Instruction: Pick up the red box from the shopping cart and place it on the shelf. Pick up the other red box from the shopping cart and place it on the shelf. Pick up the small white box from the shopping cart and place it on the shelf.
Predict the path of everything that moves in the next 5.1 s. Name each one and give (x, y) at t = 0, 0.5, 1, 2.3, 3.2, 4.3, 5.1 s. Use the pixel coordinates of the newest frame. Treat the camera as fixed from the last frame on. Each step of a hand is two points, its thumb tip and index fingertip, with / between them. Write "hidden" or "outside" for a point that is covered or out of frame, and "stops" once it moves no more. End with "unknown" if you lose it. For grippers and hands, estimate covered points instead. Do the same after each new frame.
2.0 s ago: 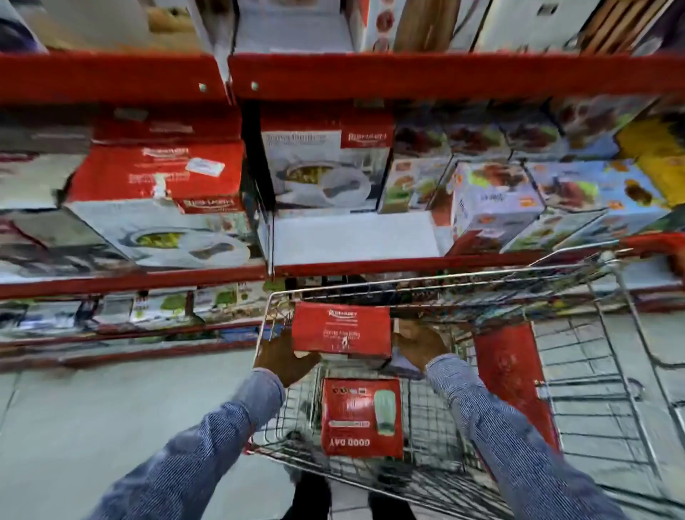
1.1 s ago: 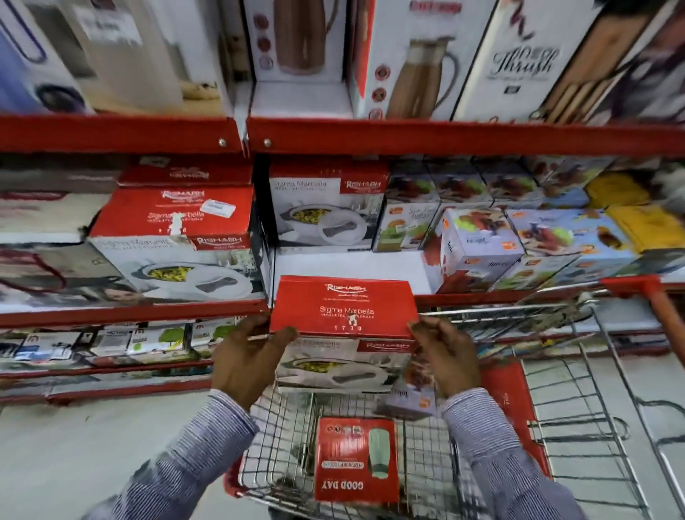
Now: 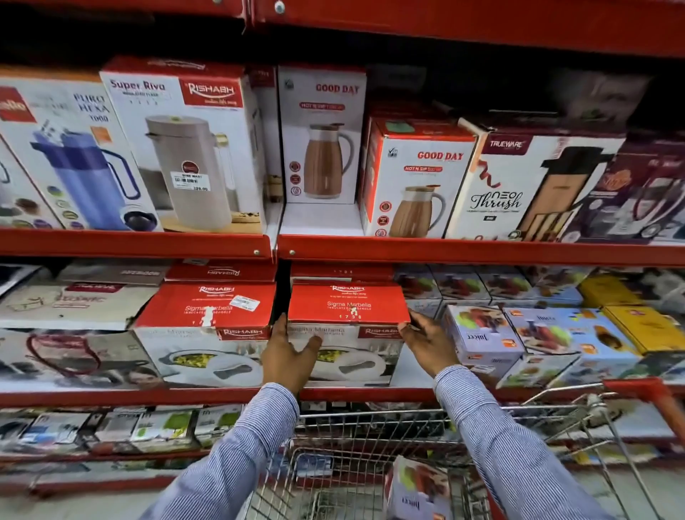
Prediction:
red-topped Good Day blue kettle box: outside outside outside (335, 77) (325, 141) (321, 165) (321, 165)
left hand: (319, 333)/(281, 313) (334, 482)/(324, 479) outside (227, 101)/(232, 38) (283, 104)/(276, 91) (362, 363)/(354, 321) (416, 497)/(399, 504)
right hand: (398, 325)/(402, 312) (404, 466)/(412, 475) outside (455, 73)/(421, 60) (383, 105)/(379, 99) (444, 340)/(446, 307) (441, 504)/(447, 519)

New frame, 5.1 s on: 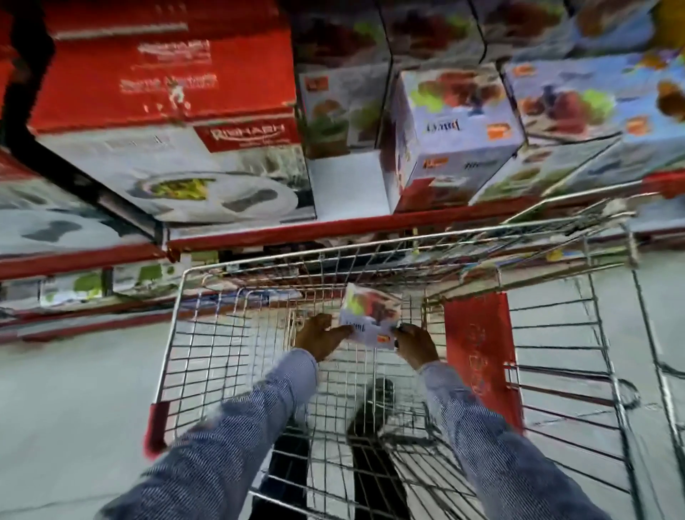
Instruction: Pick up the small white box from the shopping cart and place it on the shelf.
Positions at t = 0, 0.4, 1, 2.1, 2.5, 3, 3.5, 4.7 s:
small white juicer box: (370, 318) (374, 320) (352, 229) (343, 80) (349, 81) (345, 59) (327, 26) outside
left hand: (356, 331)/(340, 337) (358, 329)/(356, 314) (306, 248)/(302, 234) (313, 182)/(300, 152) (312, 183)/(303, 159) (315, 166)/(305, 155) (317, 154)/(314, 157) (281, 173)/(283, 176)
right hand: (387, 330)/(391, 344) (398, 327)/(393, 327) (433, 250)/(429, 228) (437, 158)/(436, 129) (425, 161)/(422, 131) (402, 163)/(406, 132) (414, 176)/(411, 157) (362, 178)/(363, 73)

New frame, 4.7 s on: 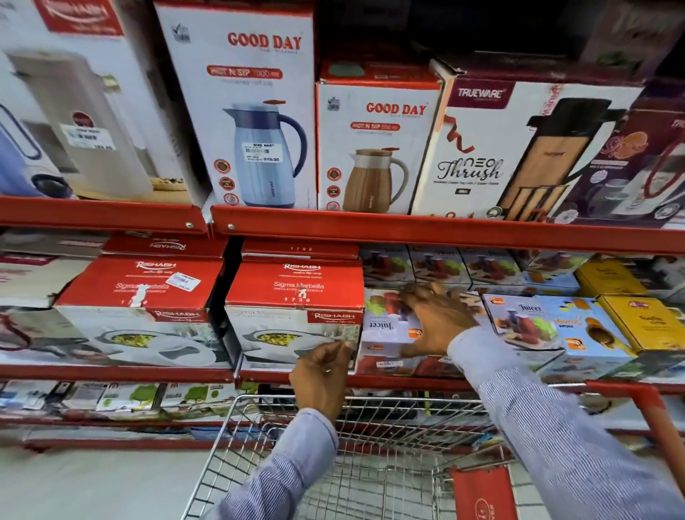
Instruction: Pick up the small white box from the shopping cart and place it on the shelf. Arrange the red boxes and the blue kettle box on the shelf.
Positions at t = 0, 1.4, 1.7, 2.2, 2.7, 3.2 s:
red Rishabh casserole box: (296, 311) (284, 318) (260, 317) stops
small white juicer box: (390, 330) (288, 343) stops
left hand: (350, 345)/(349, 346) (251, 354)/(228, 328) (214, 268)/(202, 240) (230, 157)/(172, 99) (216, 148)/(175, 87) (217, 148)/(173, 87)
right hand: (396, 354)/(400, 293) (341, 348)/(358, 314) (317, 265)/(331, 226) (279, 69)/(306, 29) (285, 88)/(286, 29) (279, 92)/(282, 40)

